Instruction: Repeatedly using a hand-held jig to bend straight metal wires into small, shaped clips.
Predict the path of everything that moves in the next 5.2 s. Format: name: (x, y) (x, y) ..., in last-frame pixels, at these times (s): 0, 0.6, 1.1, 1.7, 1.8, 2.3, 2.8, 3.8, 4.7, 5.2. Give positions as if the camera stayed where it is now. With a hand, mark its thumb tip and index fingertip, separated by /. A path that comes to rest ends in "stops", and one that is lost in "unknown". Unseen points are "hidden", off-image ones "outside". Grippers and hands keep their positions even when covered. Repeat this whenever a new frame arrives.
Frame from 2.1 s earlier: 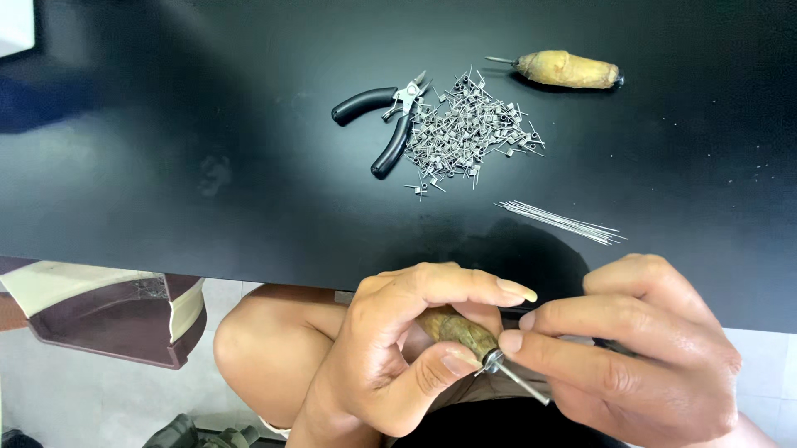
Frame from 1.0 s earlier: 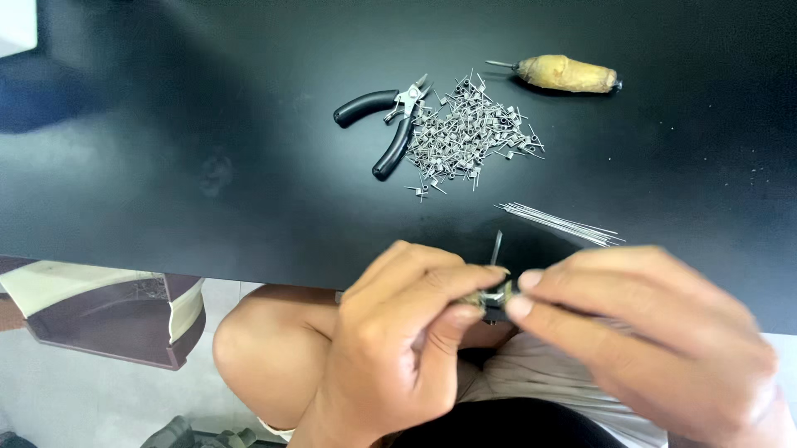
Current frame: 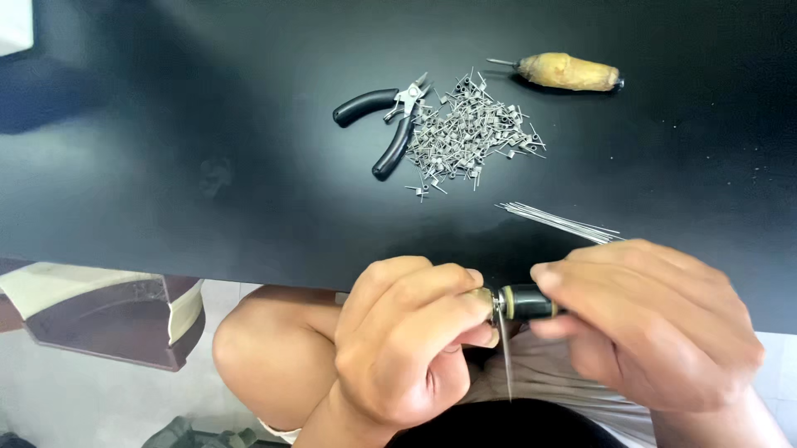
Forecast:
wooden-handled jig with metal rod: (478, 302) (481, 300) (476, 297) (486, 291) (478, 272) (449, 268) (418, 265) (462, 333) (455, 284) (477, 311)
black cylindrical winding tool: (529, 301) (532, 299) (530, 293) (533, 287) (531, 265) (569, 249) (602, 236) hidden (531, 276) (527, 303)
thin metal wire: (506, 348) (496, 267) (497, 274) (508, 282) (499, 265) (437, 189) hidden hidden hidden hidden
thin metal wire: hidden hidden hidden hidden hidden hidden hidden (489, 361) (476, 232) (504, 353)
left hand: (478, 308)/(478, 302) (475, 296)/(482, 306) (469, 292)/(474, 300) (486, 300)/(465, 328) (456, 288)/(479, 291) (442, 212)/(423, 199) (421, 267)/(444, 217) (465, 345)/(518, 284) (444, 285)/(479, 256) (461, 320)/(485, 308)
right hand: (545, 317)/(551, 284) (568, 311)/(548, 300) (560, 311)/(543, 291) (556, 279)/(549, 323) (526, 274)/(506, 234) (539, 208)/(545, 218) (564, 206)/(552, 218) (503, 341)/(502, 345) (577, 259)/(531, 276) (523, 308)/(545, 302)

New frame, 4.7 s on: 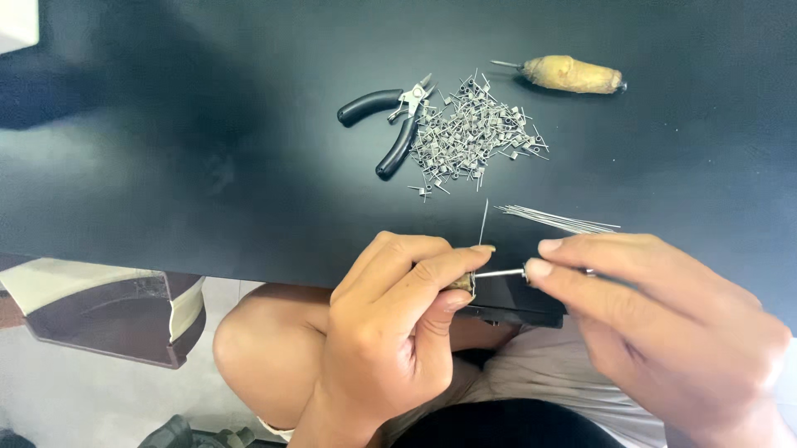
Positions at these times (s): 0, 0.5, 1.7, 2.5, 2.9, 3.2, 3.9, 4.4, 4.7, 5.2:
wooden-handled jig with metal rod: (461, 284) (484, 311) (481, 299) (442, 281) (490, 270) (445, 225) (434, 273) (456, 313) (462, 326) (471, 322)
black cylindrical winding tool: (536, 276) (531, 304) (532, 296) (532, 278) (540, 265) (613, 223) (596, 269) (580, 311) (572, 304) (560, 293)
thin metal wire: (482, 231) (509, 353) (499, 266) (497, 289) (511, 267) (457, 205) hidden hidden hidden hidden
thin metal wire: hidden hidden hidden hidden hidden hidden hidden (507, 315) (495, 349) (500, 330)
left hand: (451, 284)/(485, 256) (468, 319)/(491, 307) (473, 291)/(479, 305) (440, 268)/(505, 256) (464, 277)/(497, 281) (467, 225)/(450, 213) (439, 278)/(462, 231) (463, 322)/(503, 250) (467, 334)/(511, 263) (471, 339)/(517, 292)
right hand: (582, 260)/(535, 277) (527, 308)/(550, 302) (562, 316)/(542, 295) (515, 293)/(532, 250) (545, 256)/(520, 254) (586, 227)/(588, 218) (561, 196)/(564, 219) (521, 300)/(517, 308) (506, 327)/(510, 340) (561, 315)/(515, 324)

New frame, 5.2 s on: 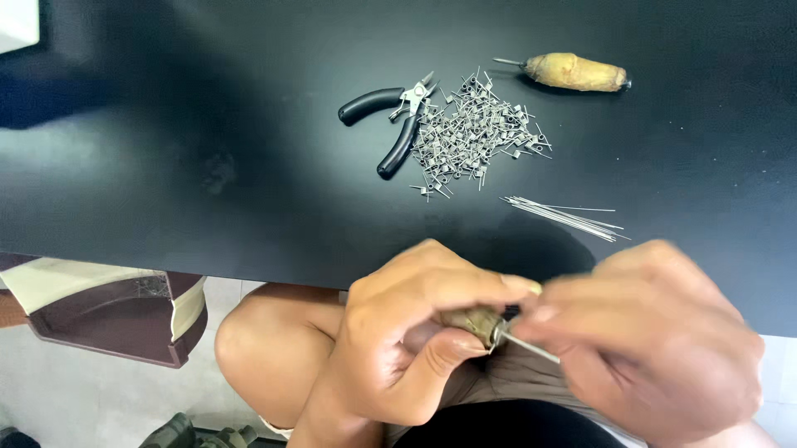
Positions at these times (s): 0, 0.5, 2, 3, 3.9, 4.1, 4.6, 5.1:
wooden-handled jig with metal rod: (473, 324) (468, 282) (481, 305) (486, 296) (451, 262) (436, 224) (398, 246) (434, 293)
black cylindrical winding tool: (562, 294) (551, 284) (532, 302) (532, 293) (560, 246) (631, 218) (619, 237) (604, 259)
thin metal wire: (502, 331) (495, 224) (503, 273) (505, 321) (487, 250) (447, 207) hidden hidden
left hand: (473, 340)/(519, 293) (459, 275)/(494, 250) (471, 300)/(478, 308) (470, 293)/(482, 290) (461, 276)/(442, 249) (450, 224)/(438, 215) (405, 242)/(414, 200) (434, 298)/(475, 242)
right hand: (564, 315)/(517, 325) (551, 279)/(531, 261) (547, 322)/(549, 281) (545, 305)/(544, 271) (559, 256)/(517, 210) (591, 221)/(584, 198) (566, 193)/(570, 214) (545, 237)/(535, 254)

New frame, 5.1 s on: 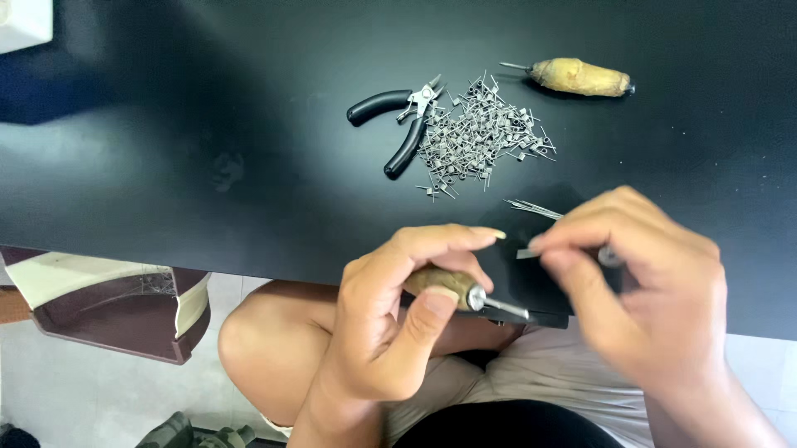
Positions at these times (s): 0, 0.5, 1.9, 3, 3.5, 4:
wooden-handled jig with metal rod: (446, 287) (468, 333) (461, 285) (449, 295) stops
black cylindrical winding tool: (610, 259) hidden (554, 282) (529, 289) (534, 288) (541, 289)
thin metal wire: (528, 253) (496, 362) (490, 227) (497, 315) (501, 312) hidden
left hand: (447, 291)/(485, 239) (467, 344)/(523, 282) (451, 275)/(486, 252) (474, 286)/(512, 264) (463, 283)/(513, 264) (461, 284)/(515, 265)
right hand: (552, 236)/(542, 253) (524, 329)/(514, 348) (578, 286)/(550, 289) (545, 293)/(540, 285) (518, 304)/(549, 269) (529, 341)/(543, 244)

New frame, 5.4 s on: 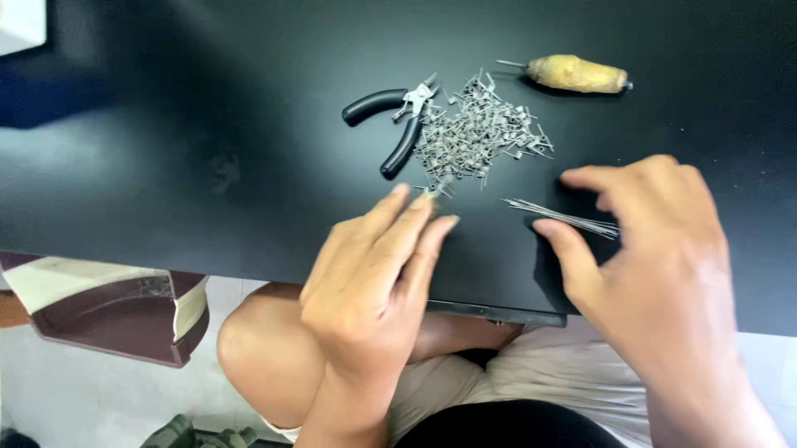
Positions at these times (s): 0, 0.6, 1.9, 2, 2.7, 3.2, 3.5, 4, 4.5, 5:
wooden-handled jig with metal rod: hidden (406, 256) (469, 317) (462, 300) (481, 307) (481, 306) (444, 302) (446, 298) (450, 296) (485, 299)
black cylindrical winding tool: hidden hidden (636, 266) (586, 275) (526, 301) (533, 303) (537, 293) (532, 289) (535, 293) (543, 289)
thin metal wire: hidden hidden (523, 247) (497, 233) (511, 251) (500, 256) (497, 327) (501, 317) (505, 315) (507, 301)
left hand: (450, 211)/(425, 203) (416, 258)/(425, 212) (461, 303)/(510, 283) (447, 287)/(491, 265) (473, 299)/(511, 276) (477, 308)/(479, 320) (463, 294)/(515, 269) (466, 279)/(514, 266) (462, 286)/(521, 269) (468, 278)/(505, 275)
right hand: (545, 219)/(571, 181) (571, 190)/(576, 216) (601, 276)/(589, 238) (560, 295)/(566, 255) (536, 306)/(518, 316) (552, 323)/(538, 280) (505, 320)/(553, 256) (513, 314)/(538, 306) (555, 281)/(547, 293) (530, 289)/(539, 270)

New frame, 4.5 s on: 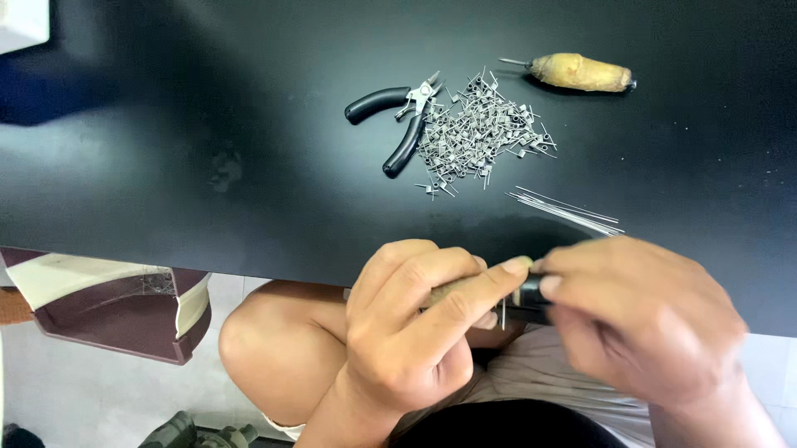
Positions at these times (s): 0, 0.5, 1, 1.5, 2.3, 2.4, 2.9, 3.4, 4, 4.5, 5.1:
wooden-handled jig with metal rod: (448, 292) (483, 296) (442, 250) (399, 237) (454, 318) (456, 321) (462, 322) (466, 292) (488, 315) (454, 306) (439, 302)
black cylindrical winding tool: (533, 290) (541, 285) (571, 226) hidden hidden hidden hidden (546, 285) (531, 311) (540, 300) (530, 296)
thin metal wire: (503, 312) (505, 298) (474, 235) hidden hidden hidden hidden hidden hidden hidden hidden
thin metal wire: hidden hidden hidden hidden (497, 341) (490, 344) (488, 321) (483, 230) (510, 374) (500, 336) (499, 322)
left hand: (460, 283)/(519, 265) (466, 275)/(503, 271) (451, 257)/(447, 223) (401, 233)/(411, 192) (461, 323)/(503, 253) (466, 327)/(507, 256) (465, 331)/(512, 297) (456, 288)/(488, 257) (479, 314)/(505, 280) (466, 303)/(514, 275) (462, 287)/(509, 274)
right hand: (553, 278)/(546, 290) (528, 286)/(537, 267) (573, 236)/(541, 210) (558, 190)/(563, 215) (507, 327)/(505, 331) (501, 311)/(498, 337) (526, 294)/(542, 294) (559, 273)/(529, 271) (546, 335)/(553, 307) (565, 320)/(535, 276) (561, 264)/(557, 292)

